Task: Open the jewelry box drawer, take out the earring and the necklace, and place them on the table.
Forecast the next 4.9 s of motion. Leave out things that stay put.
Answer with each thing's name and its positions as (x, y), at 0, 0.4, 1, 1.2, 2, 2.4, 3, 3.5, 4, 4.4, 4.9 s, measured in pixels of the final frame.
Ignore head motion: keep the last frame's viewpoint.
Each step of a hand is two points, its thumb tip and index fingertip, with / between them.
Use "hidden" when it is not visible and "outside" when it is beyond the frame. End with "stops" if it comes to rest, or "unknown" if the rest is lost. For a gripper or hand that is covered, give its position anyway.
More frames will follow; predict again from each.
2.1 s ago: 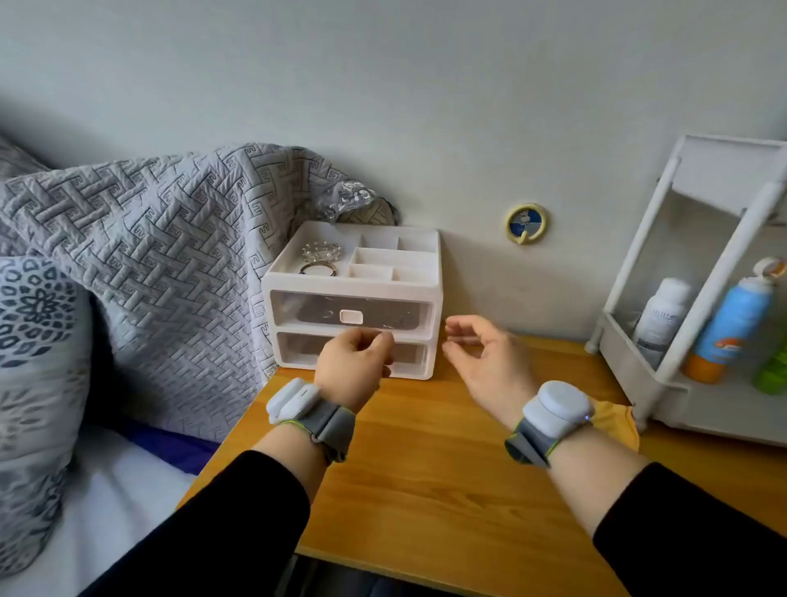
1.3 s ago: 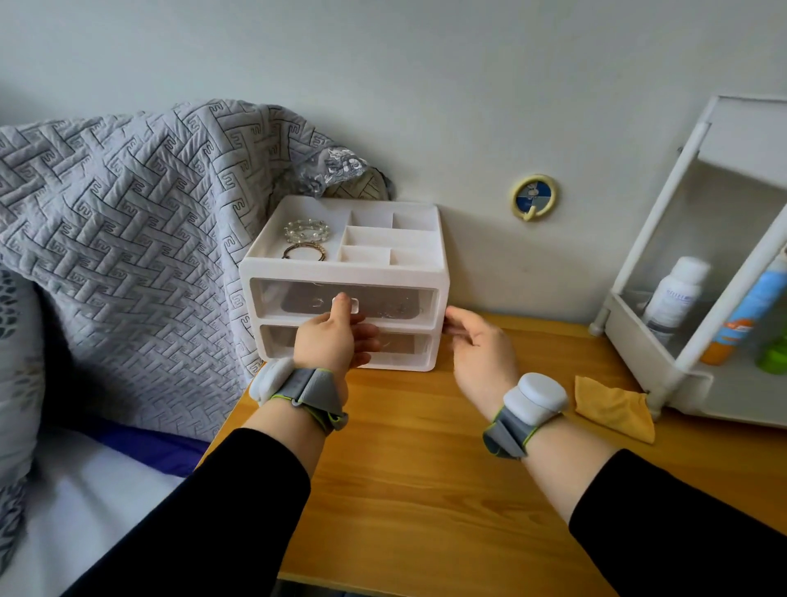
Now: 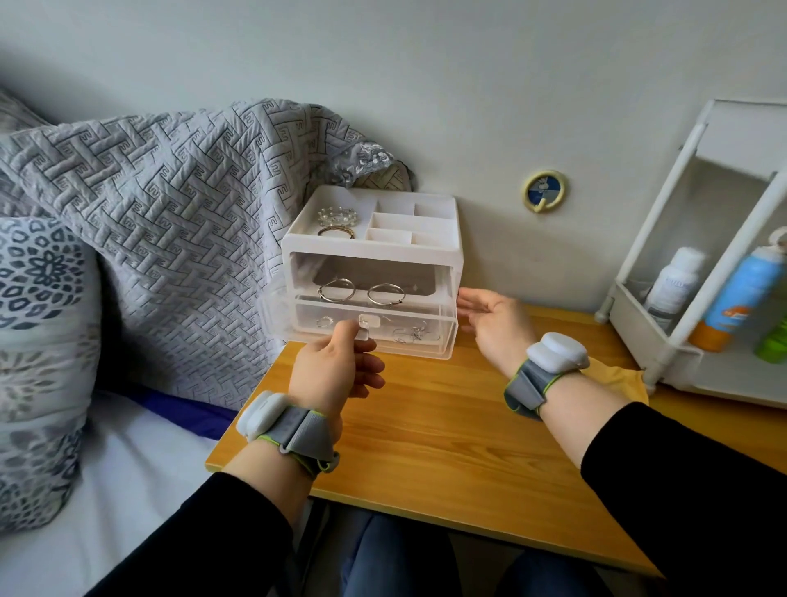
silver bangle: (337, 289) (337, 289) hidden hidden (344, 295) (344, 291) (420, 255) (554, 286) (534, 325) (519, 336) (508, 341)
silver bangle: (386, 294) (386, 294) (386, 294) (386, 294) (383, 304) (387, 289) (471, 255) (588, 288) (578, 327) (556, 337) (546, 339)
left hand: (355, 325)/(377, 346) (344, 317)/(358, 344) (361, 265)/(357, 272) (351, 281)/(351, 283) (342, 290)/(331, 297) (348, 292)/(335, 290) (426, 246)/(419, 253) (564, 277)/(558, 280) (534, 326)/(525, 333) (524, 339)/(514, 340) (504, 341)/(503, 348)
right hand: (476, 318)/(453, 289) (484, 300)/(459, 283) (391, 285)/(387, 288) (390, 293)/(394, 302) (400, 305)/(401, 302) (390, 296)/(391, 300) (476, 266)/(475, 268) (589, 299)/(585, 299) (580, 332)/(575, 337) (560, 339)/(557, 345) (550, 336)/(549, 347)

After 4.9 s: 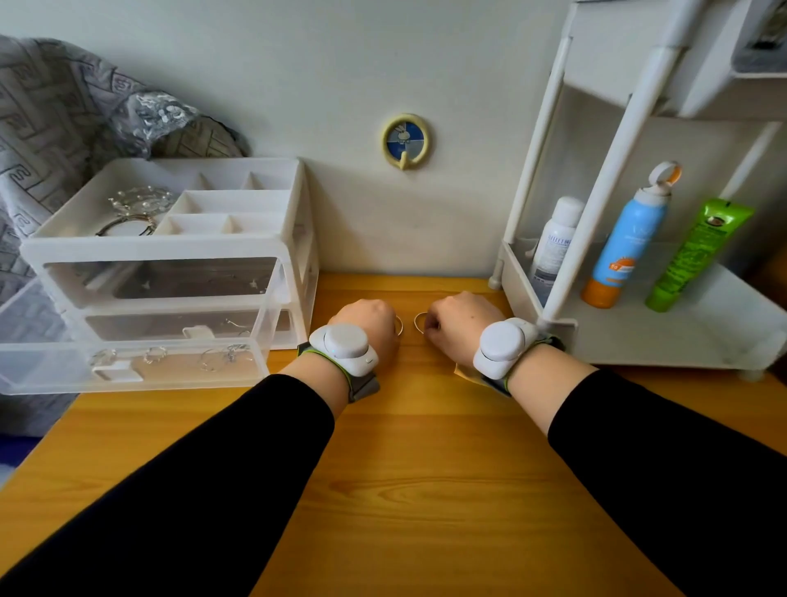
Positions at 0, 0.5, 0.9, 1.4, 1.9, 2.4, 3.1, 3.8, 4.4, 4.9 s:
small silver hoop earring: (155, 356) (155, 356) (155, 356) hidden hidden hidden hidden (150, 365) (144, 353) (137, 296)
thin silver necklace: (224, 358) (224, 358) (224, 358) (224, 358) (224, 358) (224, 358) (215, 371) (230, 369) (205, 362) (171, 308)
left hand: (381, 330)/(379, 339) (393, 323)/(385, 334) (371, 328)/(364, 327) (214, 301)/(211, 303) (107, 351)/(114, 347) (96, 321)/(107, 319) (149, 340)/(158, 339) (157, 341)/(156, 342) (147, 336)/(142, 335) (136, 287)/(128, 282)
right hand: (428, 318)/(432, 329) (429, 315)/(424, 322) (390, 315)/(394, 319) (266, 297)/(266, 300) (192, 316)/(185, 318) (184, 350)/(187, 346) (186, 373)/(193, 356) (199, 337)/(212, 346) (183, 324)/(168, 316) (147, 214)/(137, 191)

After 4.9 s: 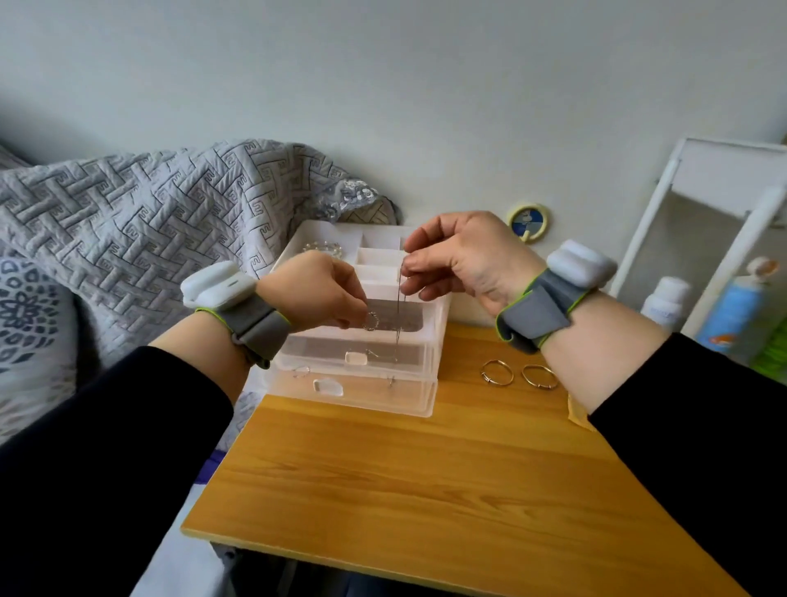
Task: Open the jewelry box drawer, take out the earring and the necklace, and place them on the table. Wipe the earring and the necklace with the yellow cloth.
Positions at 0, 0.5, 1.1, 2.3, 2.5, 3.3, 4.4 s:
small silver hoop earring: (370, 321) (413, 288) (544, 337) (515, 416) stops
thin silver necklace: (397, 332) (458, 277) (602, 319) (586, 454) (579, 454) (569, 453) (561, 454)
left hand: (368, 315)/(364, 311) (404, 281)/(402, 282) (536, 327)/(538, 322) (515, 411)/(515, 405) (510, 409)/(510, 404) (509, 410)/(514, 408) (374, 338)/(387, 330)
right hand: (406, 267)/(407, 253) (480, 167)/(489, 144) (630, 218)/(646, 198) (596, 396)/(603, 386) (589, 406)/(595, 397) (576, 431)/(576, 425) (433, 336)/(430, 325)

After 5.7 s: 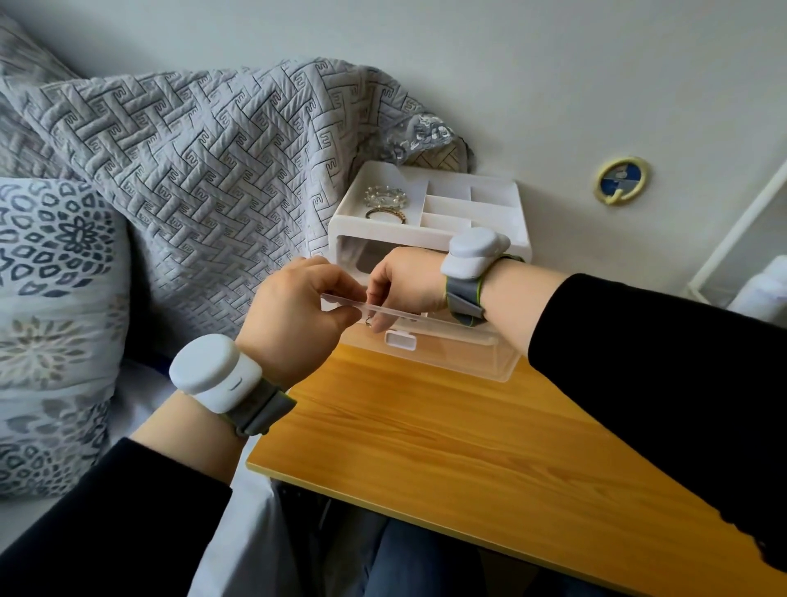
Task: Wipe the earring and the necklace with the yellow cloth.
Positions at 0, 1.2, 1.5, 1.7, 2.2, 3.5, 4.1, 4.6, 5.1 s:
small silver hoop earring: (369, 321) (621, 292) (679, 321) (678, 338) (635, 337) (646, 342) (657, 347) (663, 352) (660, 354)
yellow cloth: (712, 405) (712, 405) (712, 405) (712, 405) (655, 399) (668, 362) (669, 356) (670, 360) (668, 364)
left hand: (362, 307)/(367, 296) (616, 295)/(605, 291) (680, 315)/(677, 322) (674, 331)/(672, 339) (632, 325)/(628, 331) (654, 341)/(654, 348) (657, 350)/(658, 352) stops
right hand: (367, 332)/(368, 316) (620, 296)/(633, 277) (671, 335)/(687, 314) (675, 348)/(690, 329) (654, 371)/(637, 365) (659, 343)/(663, 331) (684, 343)/(679, 331) (683, 343)/(675, 331) (681, 343)/(669, 332)

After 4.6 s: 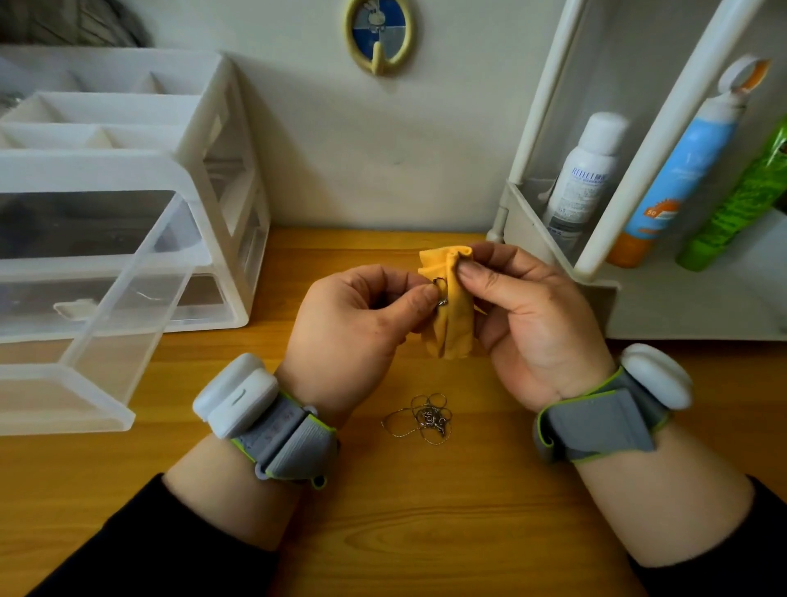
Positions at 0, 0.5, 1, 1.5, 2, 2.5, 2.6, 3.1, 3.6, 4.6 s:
small silver hoop earring: (439, 292) (440, 294) (432, 281) (435, 286) (429, 289) (424, 280) (426, 283) (423, 274) (408, 280) (429, 358)
yellow cloth: (449, 302) (451, 306) (449, 312) (452, 303) (452, 312) (450, 315) (454, 316) (445, 315) (465, 301) (473, 306)
left hand: (437, 288)/(440, 293) (435, 291)/(437, 295) (428, 281)/(427, 289) (433, 288)/(434, 293) (427, 279)/(428, 289) (429, 288)/(427, 296) (427, 283)/(428, 295) (423, 283)/(425, 294) (405, 278)/(404, 284) (429, 341)/(416, 339)
right hand: (460, 272)/(454, 255) (459, 272)/(451, 256) (445, 291)/(445, 261) (457, 273)/(453, 252) (446, 282)/(446, 259) (445, 286)/(445, 261) (445, 287)/(446, 262) (438, 290)/(444, 267) (449, 268)/(473, 253) (456, 268)/(473, 255)

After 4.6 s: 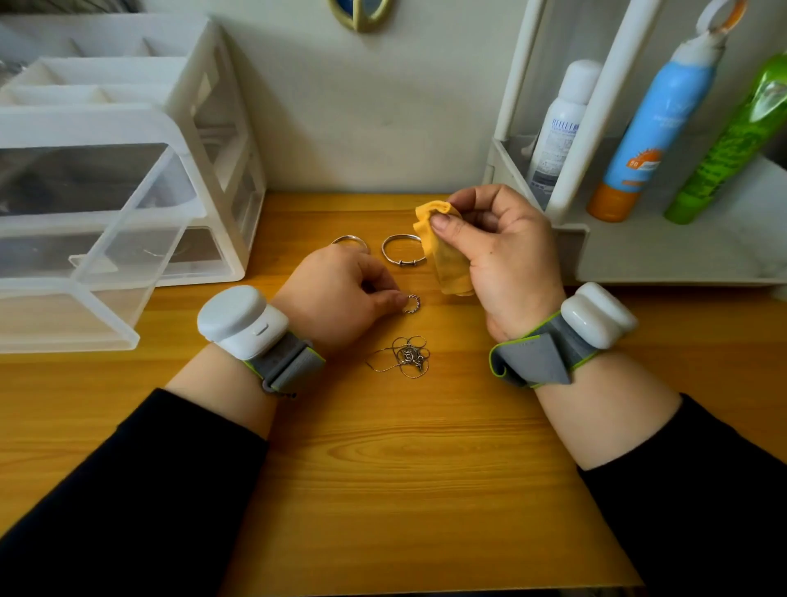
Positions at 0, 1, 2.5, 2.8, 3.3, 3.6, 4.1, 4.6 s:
small silver hoop earring: hidden (332, 290) (391, 243) (390, 237) (394, 236) (387, 243) (394, 241) (394, 236)
yellow cloth: (445, 250) (442, 255) (423, 249) (418, 262) (425, 268) stops
left hand: (410, 289)/(400, 290) (358, 307)/(372, 296) (390, 234)/(382, 217) (398, 234)/(388, 218) (399, 240)/(398, 246) (388, 243)/(388, 252) (399, 252)/(398, 259) (401, 239)/(399, 252)
right hand: (432, 216)/(446, 201) (428, 222)/(442, 204) (420, 218)/(431, 200) (400, 239)/(409, 216) (414, 232)/(415, 213) (410, 234)/(410, 214) stops

